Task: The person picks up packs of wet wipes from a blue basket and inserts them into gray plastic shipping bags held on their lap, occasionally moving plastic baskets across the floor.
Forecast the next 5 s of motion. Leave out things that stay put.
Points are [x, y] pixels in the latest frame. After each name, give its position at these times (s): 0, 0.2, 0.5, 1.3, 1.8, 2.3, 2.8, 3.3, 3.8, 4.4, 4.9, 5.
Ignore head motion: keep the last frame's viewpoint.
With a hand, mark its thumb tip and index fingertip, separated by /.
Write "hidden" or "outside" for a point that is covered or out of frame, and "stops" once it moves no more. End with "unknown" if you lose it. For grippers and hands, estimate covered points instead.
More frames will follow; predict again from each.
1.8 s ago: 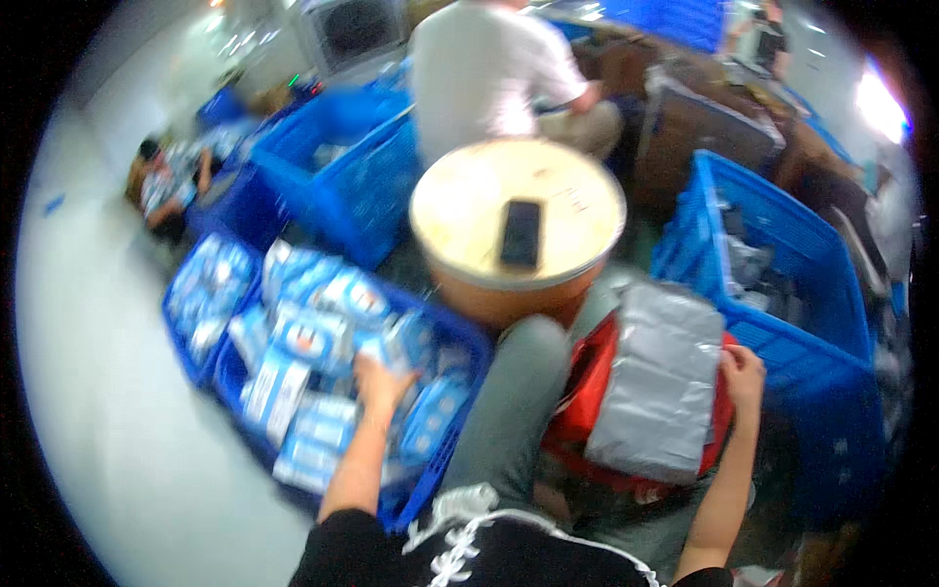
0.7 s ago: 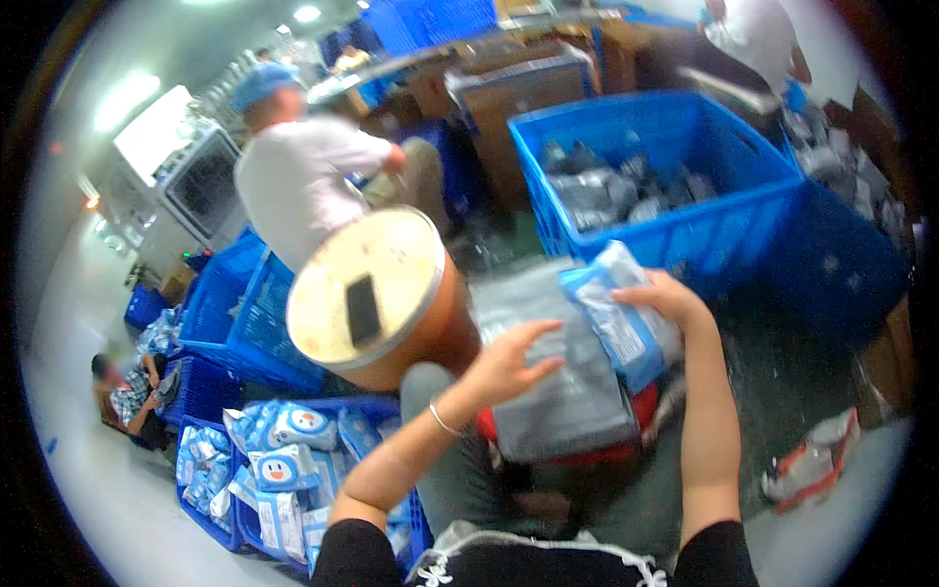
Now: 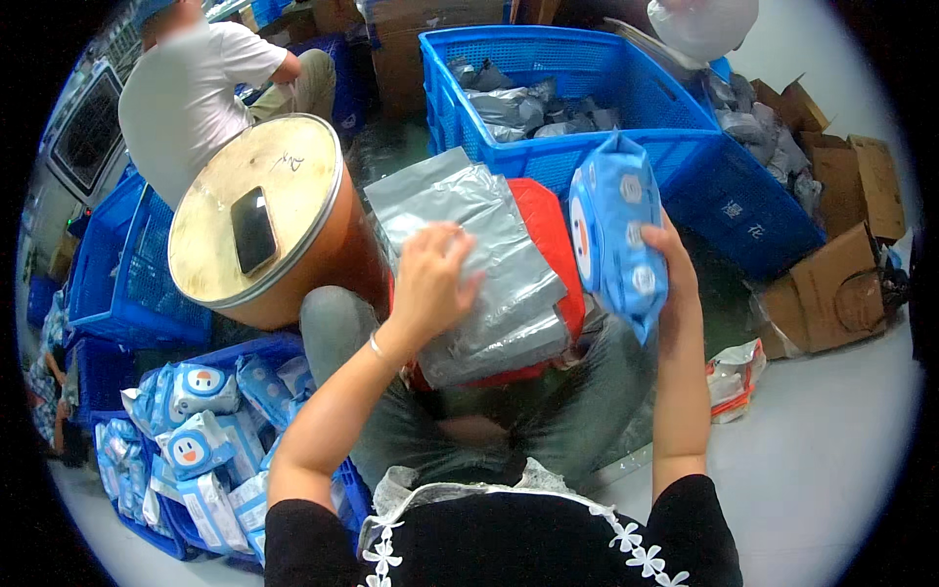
blue and white wet wipes pack: [616, 235] [588, 258] [507, 309] [538, 331] [518, 329] [494, 289] hidden hidden hidden hidden hidden hidden
gray plastic shipping bag: [464, 264] [459, 261] [446, 229] [455, 229] [470, 234] [465, 246] [455, 244] [458, 245] [447, 258] [449, 244] [437, 229] [438, 227]
left hand: [480, 271]/[470, 239] [478, 301]/[478, 288] [461, 257]/[454, 252] [458, 307]/[450, 290] [482, 321]/[494, 320] [484, 333]/[495, 341] [472, 320]/[486, 324] [449, 317]/[466, 325] [435, 327]/[452, 334] [444, 324]/[446, 318] [416, 250]/[416, 260] [413, 259]/[408, 259]
right hand: [642, 236]/[633, 184] [609, 281]/[619, 184] [532, 345]/[496, 286] [513, 320]/[527, 238] [507, 289]/[550, 206] [502, 302]/[525, 254] [527, 254]/[524, 239] [459, 337]/[453, 321] [554, 305]/[554, 300] [544, 276]/[503, 270] [485, 214]/[493, 233] [479, 214]/[486, 223]

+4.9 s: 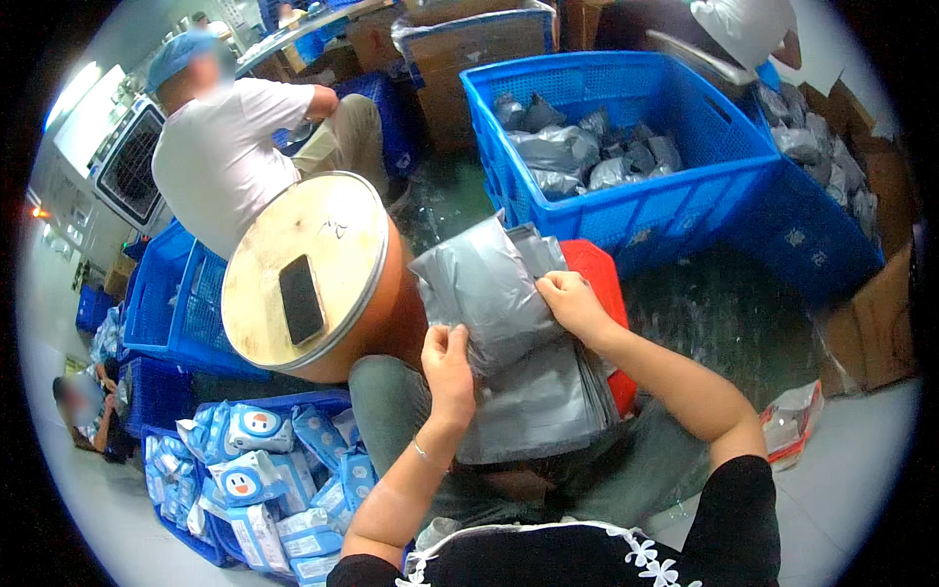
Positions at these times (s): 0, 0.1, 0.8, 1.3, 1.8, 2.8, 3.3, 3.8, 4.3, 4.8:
gray plastic shipping bag: [487, 296] [488, 292] [578, 86] hidden hidden hidden hidden hidden hidden hidden
blue and white wet wipes pack: [245, 481] [245, 481] [245, 481] [245, 481] [223, 481] [728, 385] [621, 372] [568, 399] [589, 417] [576, 426]
gray plastic shipping bag: [528, 411] [528, 411] [528, 411] [528, 411] [528, 411] [503, 333] [480, 321] [474, 304] [493, 300] [530, 294]
left hand: [463, 327]/[463, 337] [461, 334]/[456, 333] [506, 347]/[498, 340] [255, 462]/[216, 443] [252, 474]/[215, 440] [506, 324]/[507, 285] [515, 365]/[509, 355] [485, 372]/[481, 368] [506, 396]/[490, 380] [556, 405]/[567, 391]
right hand: [536, 283]/[545, 300] [530, 282]/[539, 288] [638, 104]/[603, 109] [520, 383]/[519, 367] [492, 397]/[491, 357] [758, 412]/[733, 365] [619, 426]/[652, 318] [562, 425]/[564, 340] [561, 429]/[572, 347] [554, 391]/[601, 292]

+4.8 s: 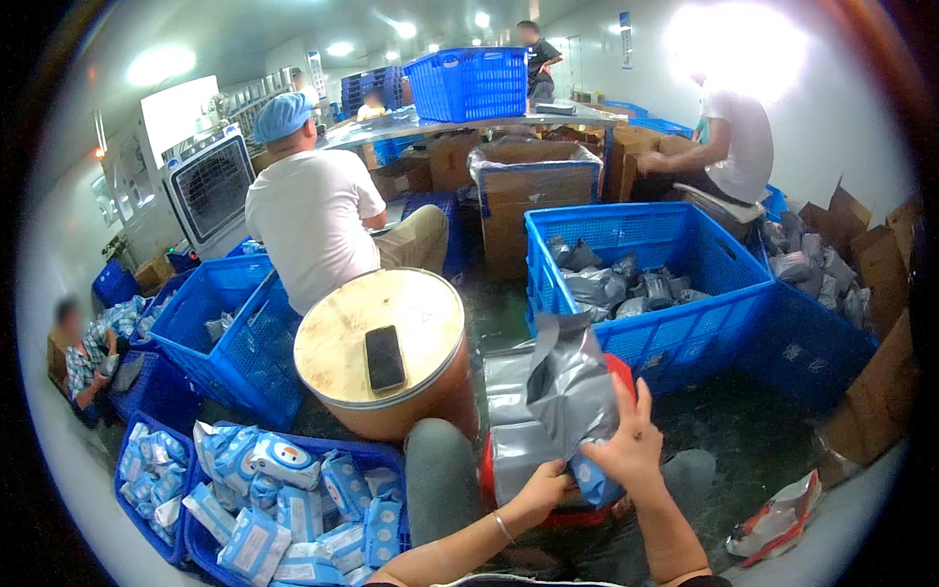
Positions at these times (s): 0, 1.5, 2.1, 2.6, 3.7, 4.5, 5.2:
gray plastic shipping bag: [569, 389] [553, 410] [552, 409] [544, 388] hidden hidden hidden
blue and white wet wipes pack: [346, 484] [346, 484] [346, 484] [346, 484] [346, 484] [342, 447] [741, 496]
left hand: [576, 477]/[585, 468] [537, 473]/[547, 483] [517, 477]/[524, 457] [523, 433]/[519, 436] [546, 458]/[538, 433] [372, 487]/[315, 432] [559, 484]/[574, 457]
right hand: [583, 448]/[621, 382] [554, 491]/[557, 478] [685, 407]/[689, 381] [588, 398]/[596, 408] [677, 225]/[693, 190] [471, 486]/[471, 431] [744, 531]/[737, 506]

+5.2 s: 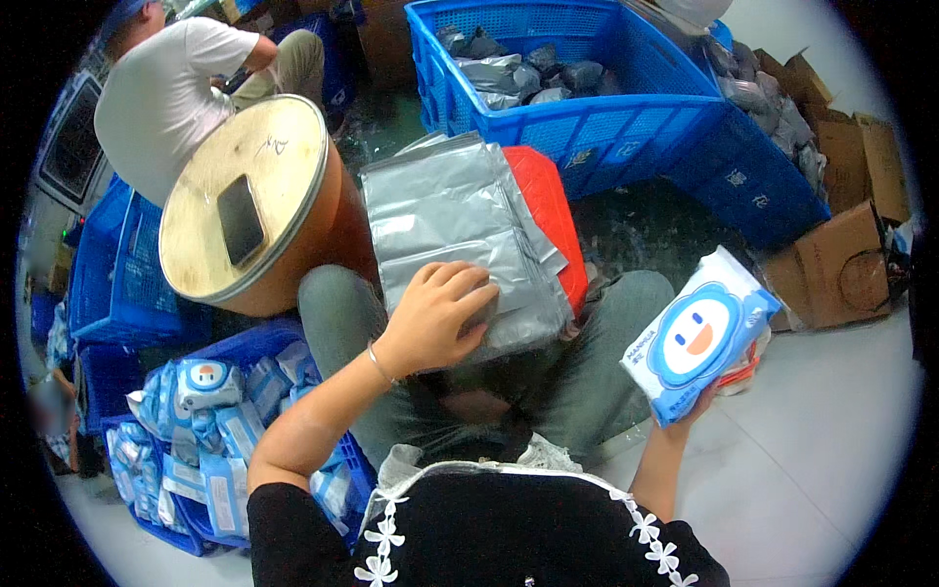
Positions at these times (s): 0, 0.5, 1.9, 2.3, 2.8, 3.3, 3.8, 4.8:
blue and white wet wipes pack: [698, 336] [656, 292] [529, 302] [527, 302] [526, 287] [540, 298] [535, 303] [477, 312]
gray plastic shipping bag: [458, 247] [461, 231] [439, 206] [451, 196] [452, 205] [445, 212] [460, 220] [456, 224]
left hand: [482, 329]/[495, 292] [476, 284]/[472, 265] [467, 295]/[472, 289] [446, 283]/[418, 233] [468, 301]/[459, 269] [450, 313]/[427, 264] [484, 316]/[491, 289] [495, 336]/[510, 318]
right hand: [706, 383]/[695, 347] [659, 350]/[662, 291] [522, 320]/[528, 232] [518, 314]/[538, 228] [501, 300]/[543, 236] [505, 317]/[573, 202] [503, 303]/[562, 202] [513, 289]/[540, 229]

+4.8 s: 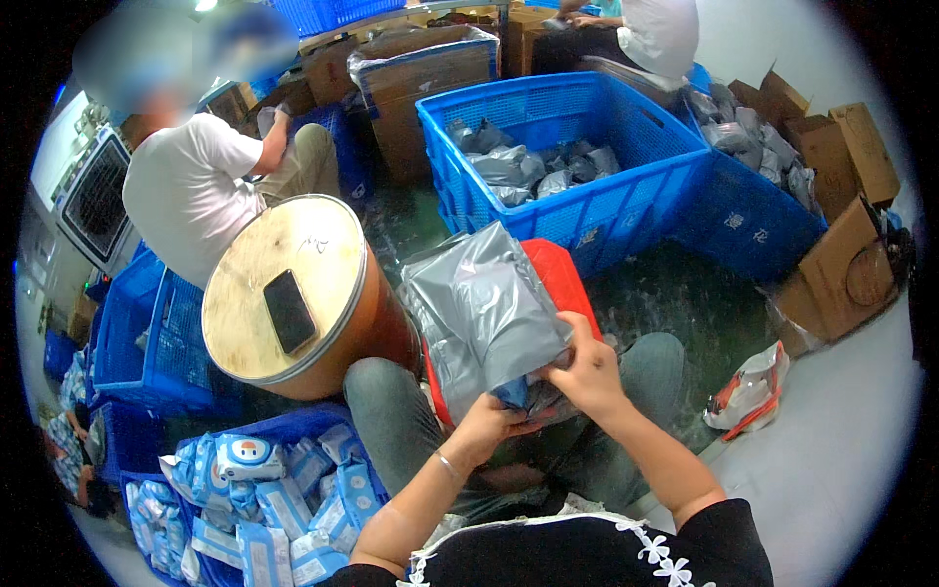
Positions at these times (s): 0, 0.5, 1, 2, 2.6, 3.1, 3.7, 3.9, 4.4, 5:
gray plastic shipping bag: [487, 316] [503, 328] [493, 323] [481, 287] [485, 281] [578, 48] hidden hidden hidden hidden
blue and white wet wipes pack: hidden hidden hidden hidden [207, 479] [207, 479] [228, 477] [336, 390] [627, 303] [683, 345]
gray plastic shipping bag: hidden hidden hidden [499, 371] [499, 371] [499, 371] [499, 371] [499, 371] [499, 371] [491, 327]
left hand: [529, 409]/[541, 392] [511, 398]/[516, 398] [487, 394]/[491, 402] [453, 320]/[464, 331] [474, 316]/[464, 301] [455, 373]/[437, 340] [250, 520]/[211, 483] [316, 462]/[290, 349] [629, 330]/[576, 271] [473, 329]/[476, 291]
right hand: [541, 367]/[559, 313] [601, 356]/[606, 350] [558, 398]/[565, 389] [531, 279]/[541, 293] [509, 274]/[502, 235] [575, 92]/[589, 48] [568, 253]/[572, 216] [470, 459]/[467, 309] [594, 369]/[676, 280] [712, 365]/[692, 339]

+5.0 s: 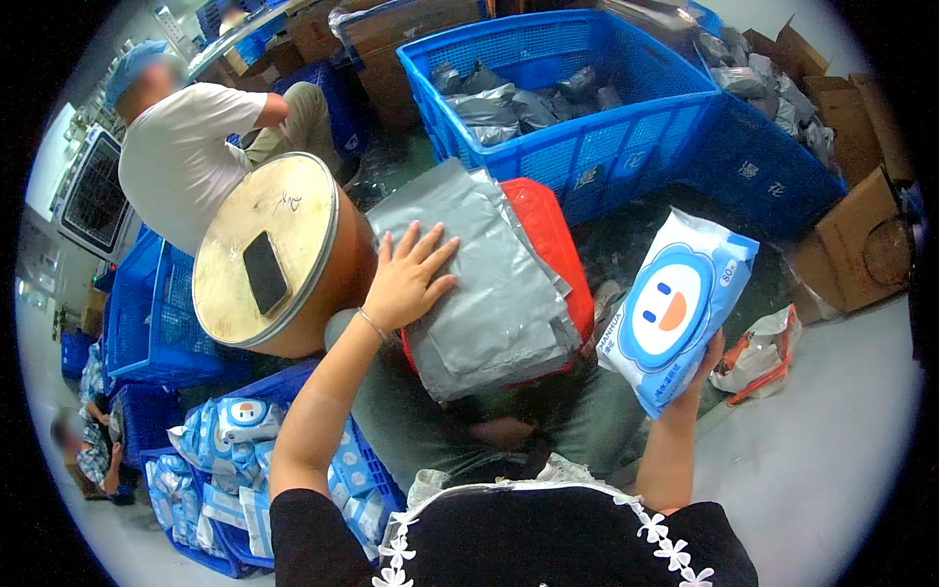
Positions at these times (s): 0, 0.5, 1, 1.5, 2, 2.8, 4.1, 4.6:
blue and white wet wipes pack: [676, 311] [549, 282] [516, 310] [524, 323] [529, 338] hidden hidden hidden
gray plastic shipping bag: [469, 279] [440, 255] [443, 228] [449, 237] [457, 250] [460, 254] [458, 264] [472, 262]
left hand: [451, 281]/[454, 241] [470, 290]/[470, 276] [437, 287]/[433, 286] [462, 317]/[426, 295] [504, 336]/[504, 324] [513, 353]/[528, 335] [467, 339]/[472, 354] [461, 336]/[468, 350]
right hand: [710, 337]/[691, 303] [552, 338]/[574, 223] [505, 328]/[511, 251] [502, 332]/[507, 254] [491, 309]/[531, 217] [511, 277]/[528, 231] [581, 301]/[583, 301] [483, 353]/[483, 339]

